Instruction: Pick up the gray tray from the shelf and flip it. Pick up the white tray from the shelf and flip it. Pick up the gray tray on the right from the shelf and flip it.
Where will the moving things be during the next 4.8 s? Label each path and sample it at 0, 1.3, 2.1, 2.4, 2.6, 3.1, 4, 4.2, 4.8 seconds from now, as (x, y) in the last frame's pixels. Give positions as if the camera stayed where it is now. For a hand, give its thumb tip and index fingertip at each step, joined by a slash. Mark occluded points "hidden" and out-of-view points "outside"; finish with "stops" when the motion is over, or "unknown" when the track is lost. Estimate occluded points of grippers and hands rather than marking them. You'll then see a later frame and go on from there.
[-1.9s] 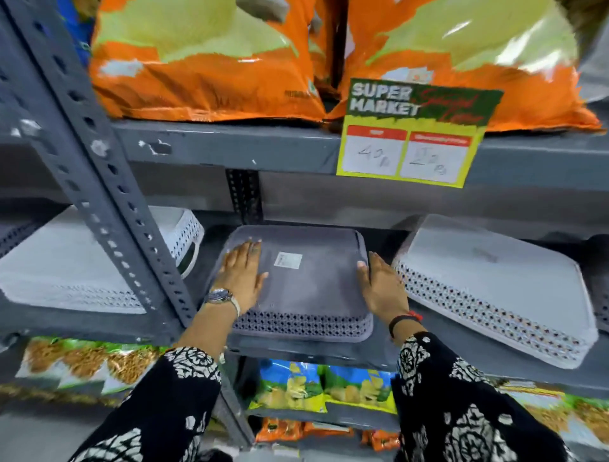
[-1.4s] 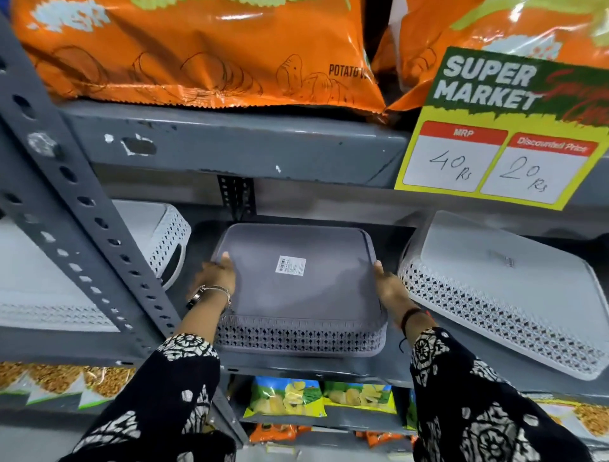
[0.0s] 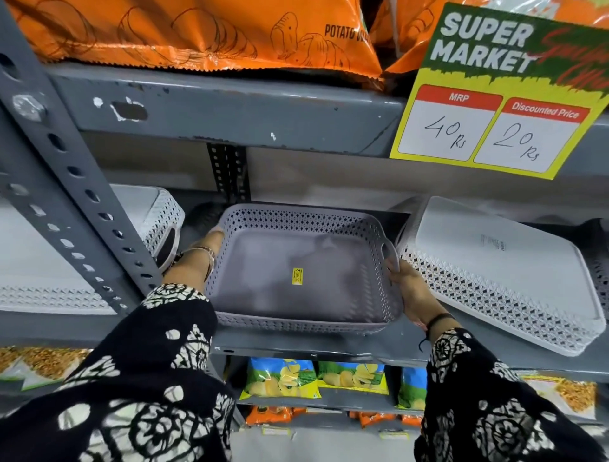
gray perforated plastic tray: (301, 270) (265, 267) stops
white perforated plastic tray: (502, 271) (488, 275) (506, 273) (489, 278) (480, 282) (500, 288) stops
gray perforated plastic tray: (599, 257) (599, 257) (599, 257) (599, 257) (599, 257) (599, 257) outside outside outside
left hand: (223, 227)/(219, 241) (432, 220)/(401, 232) (422, 209)/(411, 230) (433, 213)/(406, 240) (425, 222)/(402, 244) (479, 221)/(435, 221) outside/(575, 243) outside/(577, 248) outside/(575, 241)
right hand: (391, 281)/(377, 264) (585, 257)/(573, 281) outside/(604, 256) (589, 283)/(573, 283) (584, 292)/(557, 288) outside/(595, 276) outside outside outside

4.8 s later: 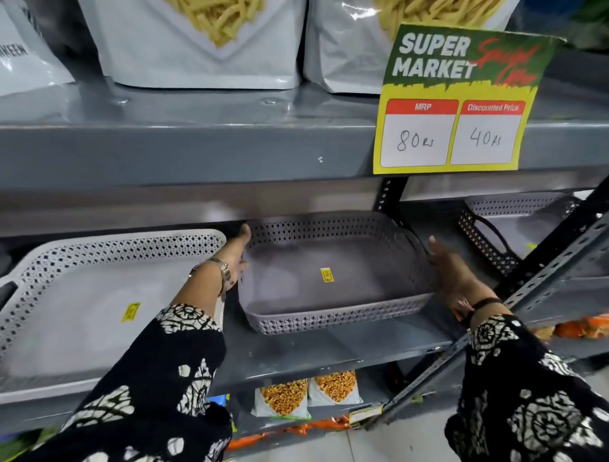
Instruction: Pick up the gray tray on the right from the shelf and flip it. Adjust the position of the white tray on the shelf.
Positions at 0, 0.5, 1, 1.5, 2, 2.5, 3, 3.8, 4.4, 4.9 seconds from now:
white perforated plastic tray: (109, 307) (109, 307) (109, 307) (109, 307) (112, 309) (113, 308) (129, 286) (126, 311) (121, 316) (119, 319)
gray perforated plastic tray: (335, 272) (337, 284) (348, 280) stops
left hand: (242, 220)/(239, 237) (261, 251)/(246, 264) (189, 254)/(180, 219) outside outside outside outside/(12, 252) outside outside outside
right hand: (429, 238)/(405, 253) (430, 279)/(427, 274) (310, 248)/(311, 237) (213, 277)/(238, 253) (232, 289)/(230, 256) (233, 286)/(230, 251) (238, 266)/(232, 237) (240, 288)/(233, 255) (241, 292)/(236, 255) (241, 294)/(235, 257)

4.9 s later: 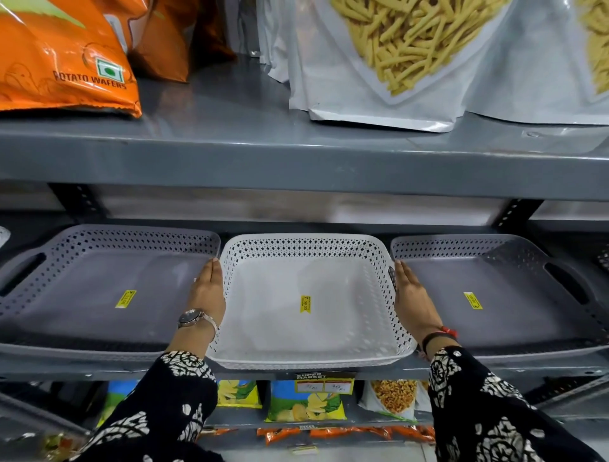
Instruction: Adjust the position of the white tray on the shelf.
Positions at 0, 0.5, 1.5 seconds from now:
left hand: (205, 290)/(210, 254) (213, 278)/(211, 260) (209, 288)/(210, 252)

